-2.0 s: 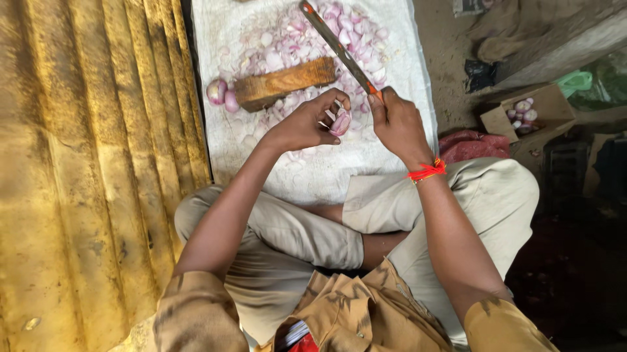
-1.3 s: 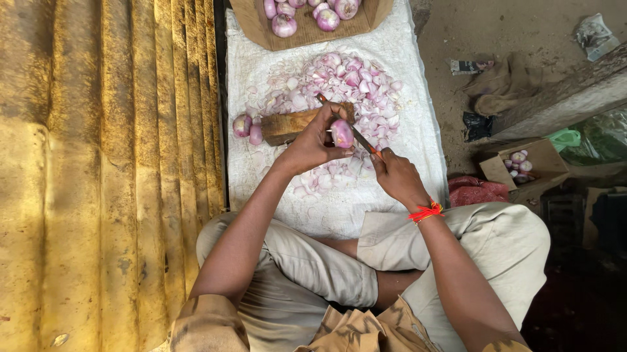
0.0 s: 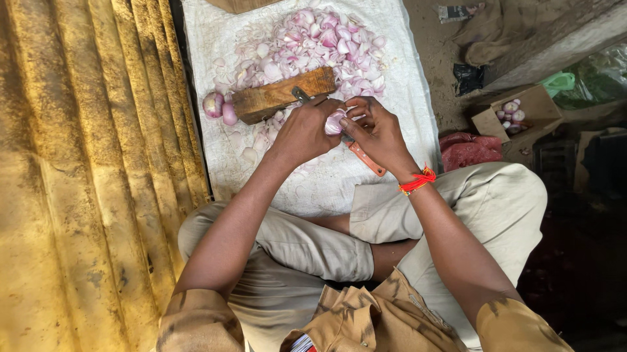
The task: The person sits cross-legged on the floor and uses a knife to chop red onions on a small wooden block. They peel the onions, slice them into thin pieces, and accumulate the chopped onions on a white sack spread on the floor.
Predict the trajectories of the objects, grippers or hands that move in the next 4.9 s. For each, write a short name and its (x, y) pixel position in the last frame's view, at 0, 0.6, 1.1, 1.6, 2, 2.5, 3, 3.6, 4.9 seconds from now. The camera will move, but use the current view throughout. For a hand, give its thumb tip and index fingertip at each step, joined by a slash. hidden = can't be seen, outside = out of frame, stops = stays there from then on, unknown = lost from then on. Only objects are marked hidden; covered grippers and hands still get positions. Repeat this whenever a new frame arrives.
red onion half: (335, 122) (346, 115) (346, 112) (344, 112) (340, 111) (342, 115) (348, 118) (344, 105) (343, 103)
curved purple onion layer: hidden hidden hidden (361, 107) (359, 112) (357, 116) (365, 115) (365, 111) (374, 104)
left hand: (337, 135)/(341, 108) (353, 124)/(348, 109) (344, 118)/(348, 105) (343, 113)/(352, 103) (353, 129)/(354, 98) (344, 130)/(356, 96) (351, 133)/(366, 99) (339, 108)/(350, 97) (345, 119)/(353, 90)
right hand: (345, 123)/(349, 106) (355, 115)/(354, 108) (362, 113)/(358, 105) (360, 111)/(351, 108) (355, 118)/(351, 110) (352, 119)/(351, 113) (361, 114)/(360, 109) (354, 119)/(357, 101) (385, 103)/(370, 94)

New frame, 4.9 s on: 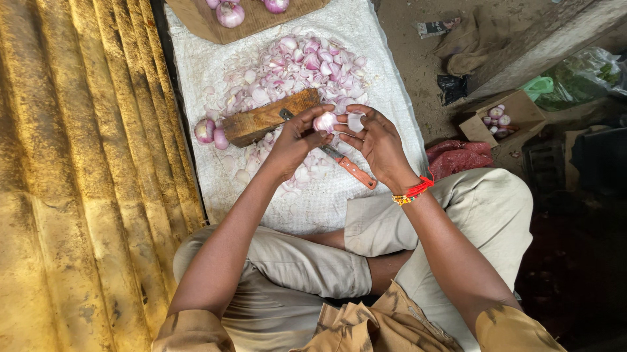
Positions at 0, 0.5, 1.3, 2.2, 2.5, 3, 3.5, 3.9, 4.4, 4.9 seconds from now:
knife with orange handle: (330, 152) (330, 152) (330, 152) (330, 152) (330, 152) (319, 142) (325, 129) (310, 119) (303, 135) (302, 134)
red onion half: (324, 122) (303, 123) hidden (311, 203) stops
curved purple onion layer: (355, 121) (359, 122) (356, 139) (329, 140) (324, 140) (273, 115) (277, 112) (279, 109) (281, 107) (282, 105)
left hand: (328, 137)/(334, 109) (302, 124)/(313, 114) (314, 196)/(316, 185) (330, 144)/(330, 136) (324, 143)/(326, 133) (272, 118)/(273, 106) (273, 113)/(270, 105) (275, 108)/(271, 104) stops
right hand: (365, 120)/(350, 112) (358, 121)/(350, 115) (339, 137)/(346, 135) (333, 143)/(335, 130) (328, 147)/(331, 125) (348, 178)/(356, 160) (344, 161)/(347, 158) (332, 150)/(333, 145) (327, 155)/(336, 155) (327, 159)/(331, 153)

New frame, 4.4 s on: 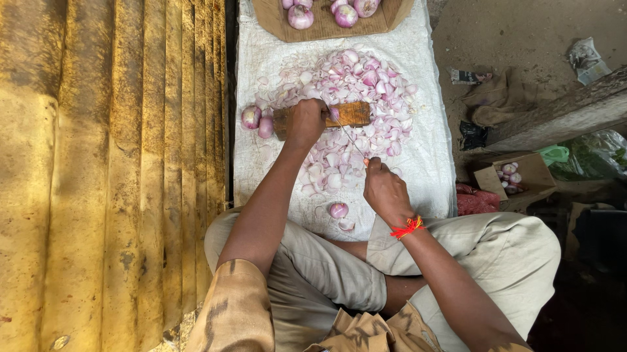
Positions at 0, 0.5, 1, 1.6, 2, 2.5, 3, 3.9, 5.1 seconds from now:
knife with orange handle: (354, 144) (350, 142) (362, 125) (355, 137) (357, 144) (362, 124) (366, 138) (372, 129) (385, 110)
red onion half: (338, 210) (338, 210) (338, 210) (338, 210) (338, 210) (338, 210) (338, 210) (342, 207) (369, 174)
left hand: (324, 112)/(325, 112) (325, 112)/(328, 110) (325, 114)/(327, 107) (332, 114)/(331, 109) (332, 112)/(332, 108) (317, 115)/(323, 99) (305, 154)/(305, 153) (338, 209)/(341, 199) (367, 186)/(373, 176)
right hand: (369, 168)/(376, 171) (366, 172)/(370, 167) (372, 163)/(380, 162) (366, 166)/(375, 171) (362, 168)/(372, 171) (373, 163)/(380, 162) (380, 162)/(387, 165) (385, 155)/(392, 158) (390, 145)/(392, 146)

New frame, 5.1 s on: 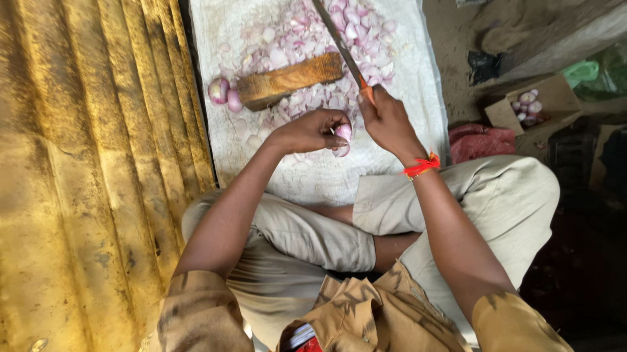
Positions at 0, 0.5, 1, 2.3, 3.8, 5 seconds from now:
knife with orange handle: (347, 57) (344, 57) (333, 91) (338, 73) (323, 95) (320, 96)
red onion half: (342, 132) (330, 102) (293, 92) (295, 73) (301, 71) (294, 72)
pale onion layer piece: (341, 150) (337, 121) hidden (362, 165) hidden hidden
left hand: (343, 146)/(349, 134) (336, 110)/(338, 105) (294, 97)/(296, 84) (296, 83)/(289, 68) (289, 73)/(296, 69) (290, 76)/(291, 71)
right hand: (359, 96)/(364, 97) (337, 127)/(346, 114) (345, 146)/(355, 133) (351, 115)/(358, 121) (336, 118)/(348, 122) (335, 119)/(347, 120)

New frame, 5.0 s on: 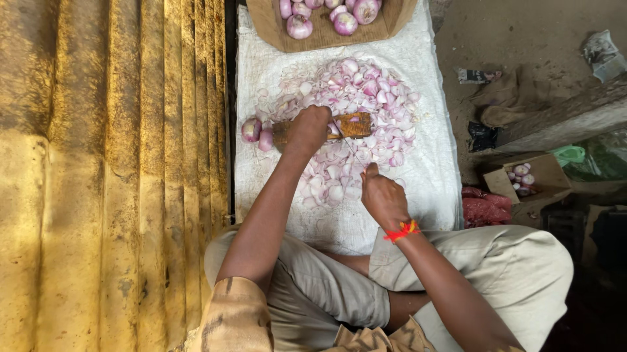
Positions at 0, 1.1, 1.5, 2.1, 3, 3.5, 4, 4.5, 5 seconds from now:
left hand: (323, 129)/(325, 124) (321, 125)/(323, 123) (321, 126)/(323, 124) (319, 127)/(322, 125) (327, 126)/(329, 120) (324, 123)/(329, 121) (323, 123)/(326, 123) (322, 124)/(324, 122) (303, 118)/(311, 115)
right hand: (363, 174)/(373, 176) (366, 185)/(377, 187) (363, 180)/(373, 182) (367, 187)/(377, 190) (368, 178)/(378, 181) stops

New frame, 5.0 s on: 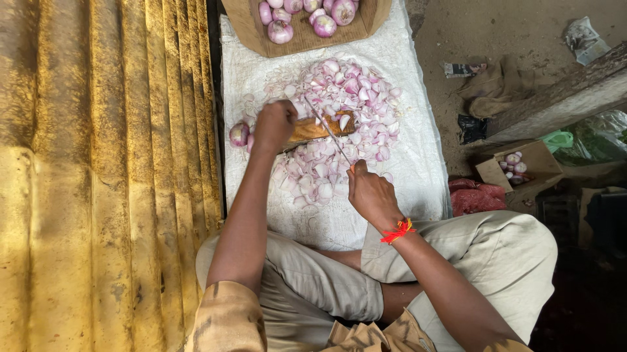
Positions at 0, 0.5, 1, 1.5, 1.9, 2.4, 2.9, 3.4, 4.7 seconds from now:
knife with orange handle: (335, 140) (354, 136) (335, 140) (305, 116) (281, 124) (340, 184) (394, 135) (397, 126) (367, 139)
pale onion layer piece: hidden (372, 213) (372, 213) (372, 213) (373, 214) (375, 217) (376, 219) hidden (318, 119)
left hand: (288, 119)/(295, 115) (262, 96)/(263, 92) (261, 111)/(265, 104) (233, 87)/(234, 84) (226, 84)/(227, 83) (246, 96)/(248, 95) (365, 223)/(374, 211) (378, 204)/(375, 202) (315, 127)/(321, 110)
right hand: (350, 173)/(360, 175) (371, 157)/(380, 161) (357, 168)/(361, 165) (319, 143)/(324, 145) (292, 139)/(296, 141) (359, 208)/(356, 203) (404, 167)/(410, 159) (405, 162)/(410, 157) (377, 179)/(382, 170)

